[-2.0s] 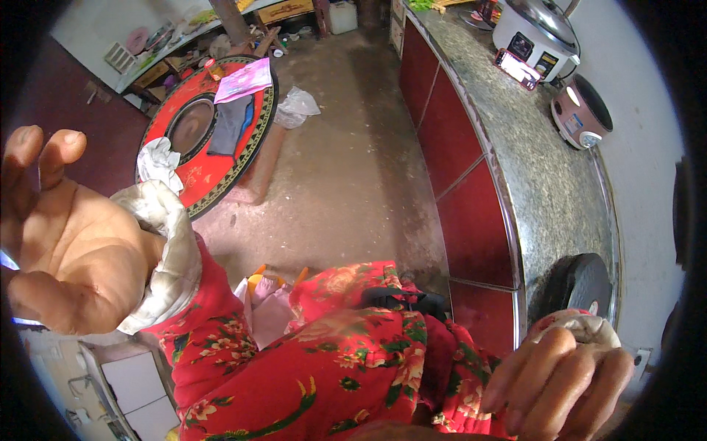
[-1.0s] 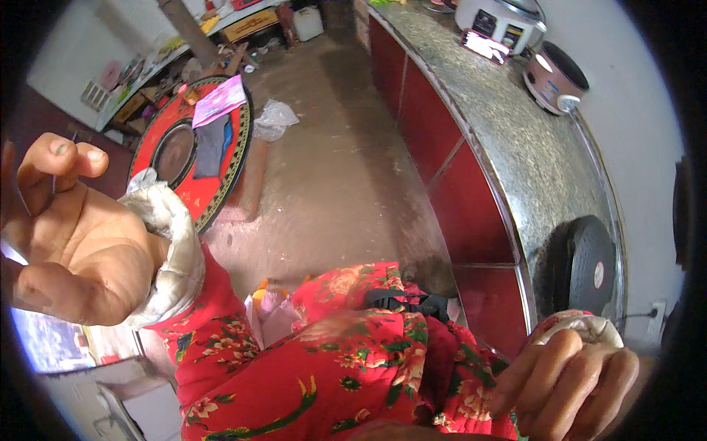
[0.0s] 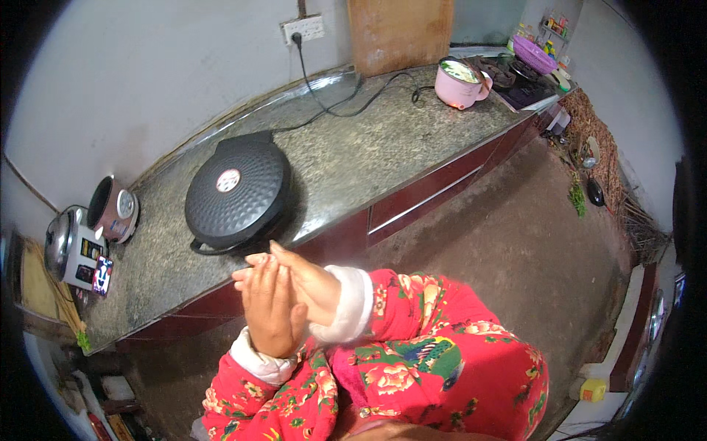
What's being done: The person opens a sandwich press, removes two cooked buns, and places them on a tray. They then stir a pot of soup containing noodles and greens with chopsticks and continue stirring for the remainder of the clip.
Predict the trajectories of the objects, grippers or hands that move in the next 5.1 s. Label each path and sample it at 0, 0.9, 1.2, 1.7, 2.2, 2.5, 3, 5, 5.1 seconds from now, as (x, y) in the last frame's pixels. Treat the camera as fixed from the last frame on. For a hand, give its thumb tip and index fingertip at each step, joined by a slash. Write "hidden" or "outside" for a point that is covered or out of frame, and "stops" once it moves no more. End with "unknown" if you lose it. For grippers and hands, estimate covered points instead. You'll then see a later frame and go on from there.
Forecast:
pair of brown wooden chopsticks: (477, 73) (477, 73) (477, 73) (477, 73) (477, 73) (477, 73) (475, 59) (470, 59) (466, 61)
left hand: (300, 303)/(281, 268) (441, 209)/(442, 202) (464, 200)/(467, 197) (471, 134)/(475, 128) (473, 95)/(487, 85) (472, 101)/(483, 90) (477, 76)/(480, 67) (461, 57)/(459, 57) (457, 59)/(455, 59)
right hand: (276, 241)/(245, 260) (532, 195)/(525, 191) (543, 212)/(540, 205) (543, 182)/(541, 176) (534, 131)/(531, 127) (524, 104)/(521, 101) (507, 89)/(504, 87) (491, 94)/(489, 91) (491, 94)/(489, 92)

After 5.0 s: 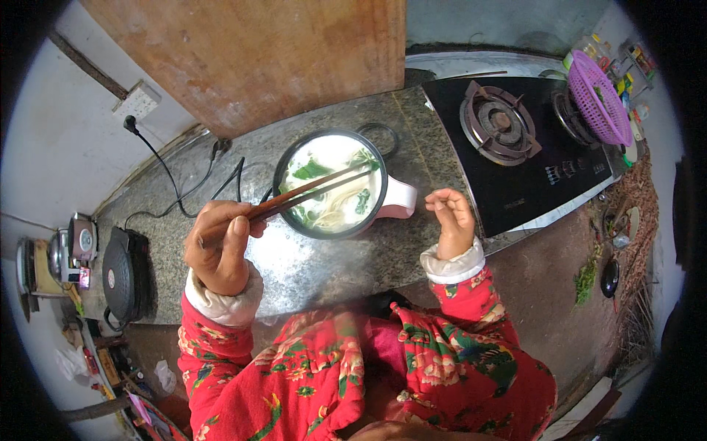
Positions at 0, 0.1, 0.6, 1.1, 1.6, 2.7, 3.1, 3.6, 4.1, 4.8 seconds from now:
pair of brown wooden chopsticks: (285, 202) (286, 198) (218, 212) (254, 230) (290, 220) (249, 214) (316, 220) (445, 165) (437, 162) (377, 201)
left hand: (237, 219)/(244, 209) (241, 211)/(248, 201) (163, 228)/(170, 218) (204, 229)/(217, 223) (264, 233)/(268, 222) (195, 231)/(207, 216) (305, 254)/(304, 234) (282, 271)/(283, 262) (293, 275)/(295, 265) (295, 273)/(298, 264)
right hand: (437, 202)/(436, 192) (437, 202)/(437, 194) (432, 200)/(431, 189) (399, 196)/(399, 182) (394, 186)/(395, 183) (394, 187)/(397, 183) (328, 221)/(322, 185) (434, 145)/(426, 169) (410, 158)/(409, 161) (358, 202)/(355, 202)

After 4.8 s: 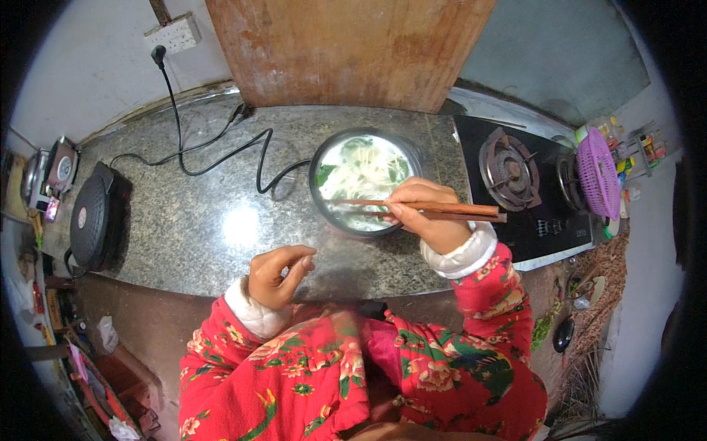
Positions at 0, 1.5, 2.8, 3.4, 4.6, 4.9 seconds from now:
pair of brown wooden chopsticks: (418, 209) (433, 199) (467, 196) (480, 164) (466, 171) (466, 164)
right hand: (399, 206)/(394, 205) (418, 195)/(416, 197) (450, 192)/(446, 196) (470, 152)/(465, 153) (469, 152)/(459, 158) (457, 155)/(452, 155)

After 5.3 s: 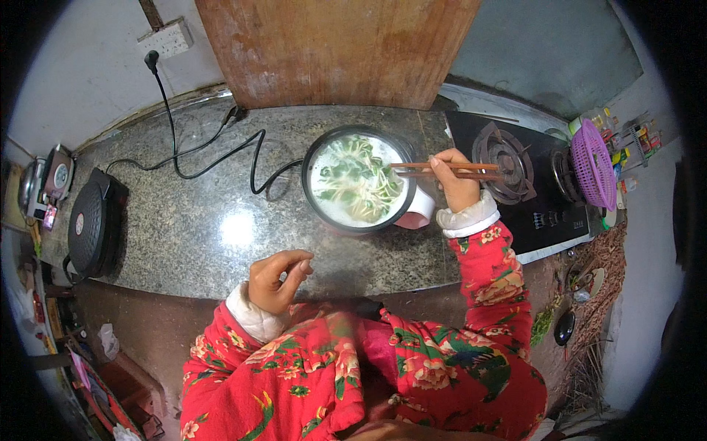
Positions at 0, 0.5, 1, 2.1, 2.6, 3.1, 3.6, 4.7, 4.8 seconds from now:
pair of brown wooden chopsticks: (446, 171) (442, 173) (438, 174) (425, 191) (448, 159) (404, 152) (430, 184) (548, 221) (523, 211)
left hand: (303, 264)/(308, 256) (304, 266)/(309, 257) (302, 263)/(307, 257) (303, 267)/(308, 259) (302, 265)/(307, 259) (299, 268)/(302, 260) (303, 266)/(308, 258) (347, 261)/(326, 232) (348, 259)/(327, 230)
right hand: (432, 160)/(430, 163) (427, 162)/(425, 166) (428, 161)/(424, 167) (414, 182)/(411, 184) (464, 145)/(457, 146) (396, 147)/(393, 146) (443, 174)/(434, 173) (558, 201)/(539, 210) (512, 192)/(497, 194)

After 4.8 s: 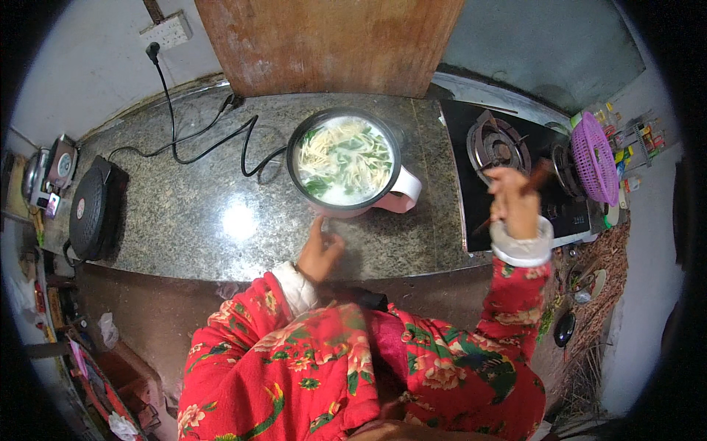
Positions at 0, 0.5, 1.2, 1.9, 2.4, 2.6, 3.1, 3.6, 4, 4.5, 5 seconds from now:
pair of brown wooden chopsticks: (516, 197) (431, 179) (422, 183) (420, 183) (420, 183) (419, 182) (516, 161) (481, 174) (448, 178) (410, 128) (434, 125)
left hand: (338, 245)/(319, 216) (342, 245)/(322, 215) (339, 232)/(324, 217) (343, 234)/(327, 215) (343, 237)/(327, 211) (348, 233)/(336, 210) (340, 256)/(348, 253) (335, 264)/(341, 260) (329, 265)/(336, 260) (322, 264)/(329, 259) (324, 262)/(333, 257)
right hand: (504, 177)/(489, 179) (411, 202)/(412, 178) (409, 202)/(408, 174) (410, 202)/(406, 177) (412, 201)/(406, 177) (412, 201)/(406, 177) (487, 145)/(480, 144) (483, 162)/(471, 175) (429, 168)/(429, 186) (404, 112)/(396, 128) (432, 112)/(425, 121)

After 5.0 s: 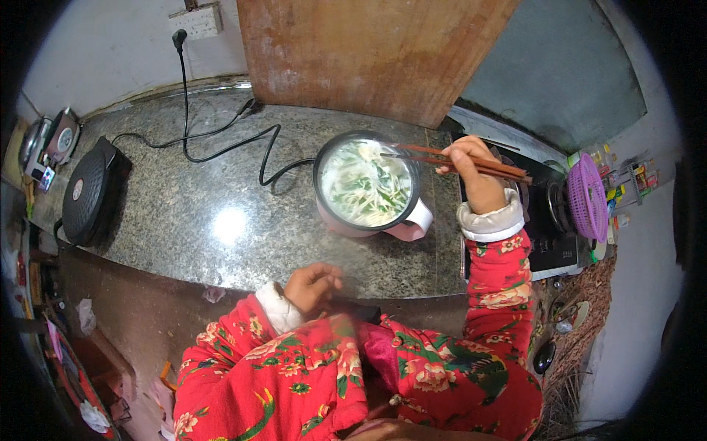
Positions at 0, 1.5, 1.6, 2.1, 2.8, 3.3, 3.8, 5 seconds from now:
pair of brown wooden chopsticks: (455, 161) (480, 171) (479, 170) (436, 176) (416, 171) (470, 200) (417, 197) (357, 196)
left hand: (330, 278)/(338, 274) (333, 280)/(341, 277) (333, 281)/(340, 277) (331, 282)/(339, 279) (330, 284)/(336, 280) (330, 283)/(338, 278) (331, 289)/(338, 285) (225, 294)/(232, 285)
right hand: (456, 149)/(447, 156) (481, 154)/(472, 162) (475, 154)/(468, 163) (429, 158)/(422, 172) (427, 152)/(416, 156) (490, 190)/(475, 192) (404, 209)/(410, 200) (288, 308)/(282, 294)

